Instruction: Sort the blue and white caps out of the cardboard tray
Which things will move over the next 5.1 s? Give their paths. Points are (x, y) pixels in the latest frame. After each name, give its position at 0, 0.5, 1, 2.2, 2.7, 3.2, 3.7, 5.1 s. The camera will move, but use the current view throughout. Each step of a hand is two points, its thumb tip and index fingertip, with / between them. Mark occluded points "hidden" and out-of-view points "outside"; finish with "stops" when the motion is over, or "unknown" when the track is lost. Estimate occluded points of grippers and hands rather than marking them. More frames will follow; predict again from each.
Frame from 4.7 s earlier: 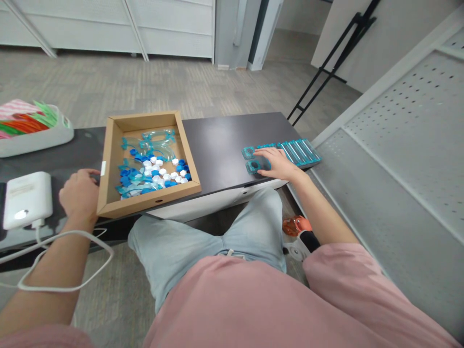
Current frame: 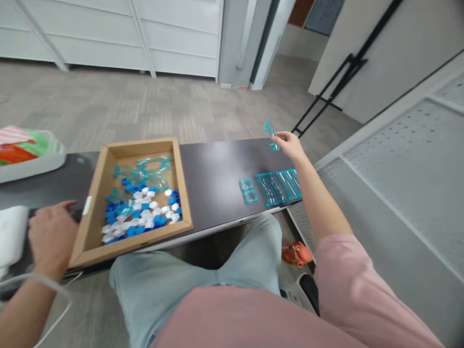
curved teal plastic track piece: (271, 136) (280, 145) stops
curved teal plastic track piece: hidden hidden hidden (152, 161) (149, 160) (139, 164) (167, 145) (270, 143)
right hand: (268, 139)/(273, 137) (280, 146)/(283, 144) (277, 129)/(281, 126) (156, 157)/(155, 158) (151, 160)/(156, 157) (151, 164)/(150, 164) (173, 152)/(173, 143) (267, 152)/(268, 146)

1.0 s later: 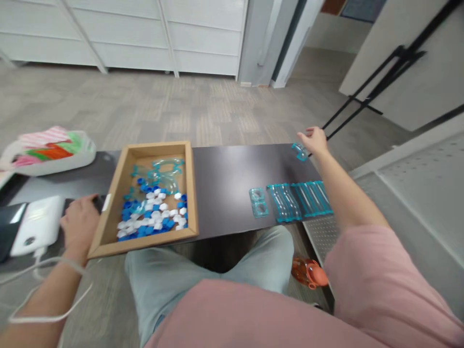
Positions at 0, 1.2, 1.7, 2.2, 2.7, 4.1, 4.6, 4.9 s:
curved teal plastic track piece: hidden (165, 163) (163, 163) (155, 167) (182, 150) (287, 149) (289, 151) (290, 151)
right hand: (296, 134)/(301, 132) (170, 160)/(169, 160) (164, 163)/(169, 160) (163, 168)/(161, 168) (184, 158)/(185, 147) (283, 159)/(285, 153) (287, 160)/(289, 153) (288, 160)/(291, 150)

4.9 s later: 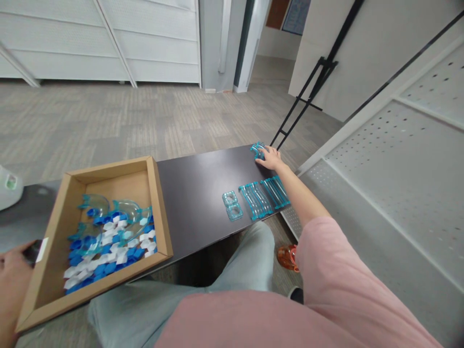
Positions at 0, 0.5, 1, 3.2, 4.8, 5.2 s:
curved teal plastic track piece: hidden hidden hidden (235, 163) (247, 153) (250, 153)
right hand: (256, 159)/(258, 150) (161, 191)/(155, 182) (138, 214)/(130, 215) (258, 157)/(256, 153) (248, 158)/(248, 154) (251, 157)/(250, 154)

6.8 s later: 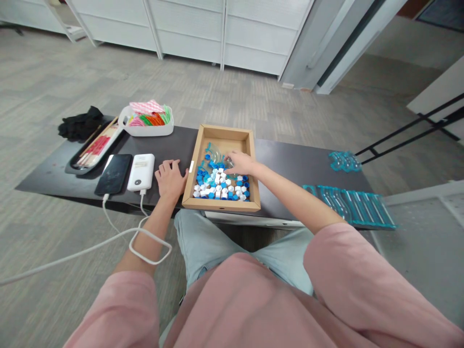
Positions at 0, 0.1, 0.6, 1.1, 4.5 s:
curved teal plastic track piece: (227, 160) (228, 159) (239, 153) (260, 155) (334, 160)
curved teal plastic track piece: (215, 154) (215, 154) (215, 154) (238, 156) (317, 159)
right hand: (226, 172)/(224, 161) (227, 170)/(225, 158) (239, 161)/(233, 149) (258, 155)/(253, 148) (338, 151)/(335, 148)

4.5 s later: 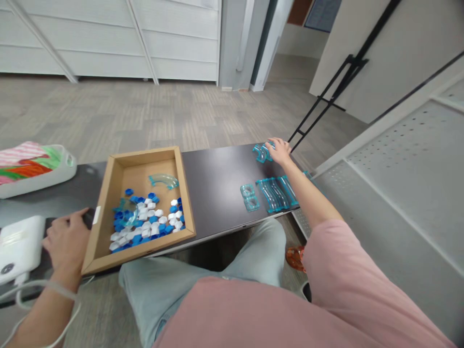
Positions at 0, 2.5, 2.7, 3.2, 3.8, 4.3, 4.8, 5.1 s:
curved teal plastic track piece: (128, 215) (128, 215) (128, 215) (123, 207) (167, 166) (234, 156) (242, 155) (243, 156)
right hand: (265, 143)/(265, 140) (225, 149)/(228, 149) (187, 155)/(190, 155) (125, 213)/(129, 201) (172, 167)/(168, 159) (235, 158)/(235, 157) (243, 154)/(244, 153) (227, 183)/(226, 180)

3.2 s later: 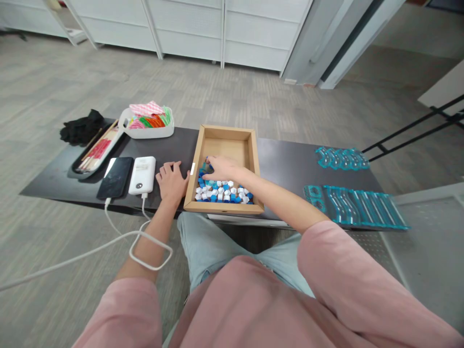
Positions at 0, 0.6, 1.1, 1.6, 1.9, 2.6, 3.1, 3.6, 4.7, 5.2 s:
curved teal plastic track piece: (206, 170) (246, 145) (300, 154) (311, 155) stops
left hand: (187, 169)/(179, 163) (185, 172)/(176, 164) (186, 167)/(174, 166) (183, 167)/(174, 165) (184, 171)/(179, 158) (178, 168)/(171, 161) (225, 177)/(223, 162) (227, 179)/(227, 173) (220, 159)/(218, 172) (235, 170)/(229, 176)
right hand: (203, 176)/(206, 167) (249, 148)/(245, 140) (301, 156)/(300, 155) (312, 154)/(312, 154) (296, 178)/(293, 175) (266, 191)/(258, 183) (264, 193)/(255, 187) (262, 196)/(252, 191) (265, 192)/(261, 190) (228, 176)/(225, 172)

